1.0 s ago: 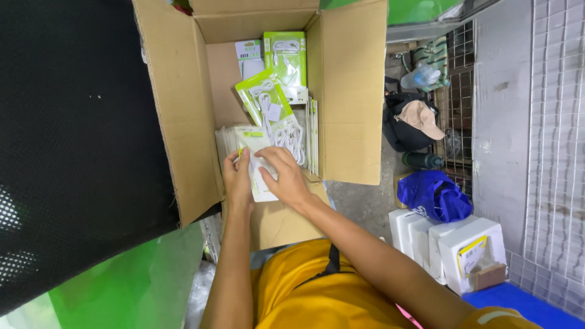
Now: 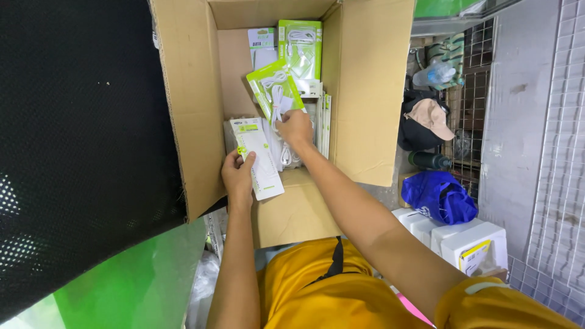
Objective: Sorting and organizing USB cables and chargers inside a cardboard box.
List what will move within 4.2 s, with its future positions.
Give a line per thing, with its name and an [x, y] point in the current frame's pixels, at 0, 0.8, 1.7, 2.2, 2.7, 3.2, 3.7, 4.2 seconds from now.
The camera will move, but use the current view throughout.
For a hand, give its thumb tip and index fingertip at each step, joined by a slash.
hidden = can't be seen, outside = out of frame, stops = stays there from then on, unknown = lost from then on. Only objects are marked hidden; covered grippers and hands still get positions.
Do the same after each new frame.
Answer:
white and green cable packaging card: [257, 159] [268, 152] [275, 157] [276, 144] [254, 138] [269, 136] [330, 126] [328, 123]
coiled white USB cable: [282, 139] [272, 148] [276, 159] [278, 143] [288, 138] [296, 132] [300, 130] [295, 130]
left hand: [253, 155]/[246, 149] [263, 150]/[256, 141] [259, 155]/[260, 147] [269, 145]/[264, 134] [247, 143]/[241, 138] [261, 138]/[256, 128] [302, 134]/[298, 126] [315, 150]/[321, 137]
right hand: [276, 125]/[284, 124] [279, 163]/[286, 155] [283, 166]/[289, 160] [284, 153]/[286, 155] [290, 149]/[292, 150] [296, 140]/[299, 141] [332, 138]/[336, 135] [330, 135]/[333, 134]

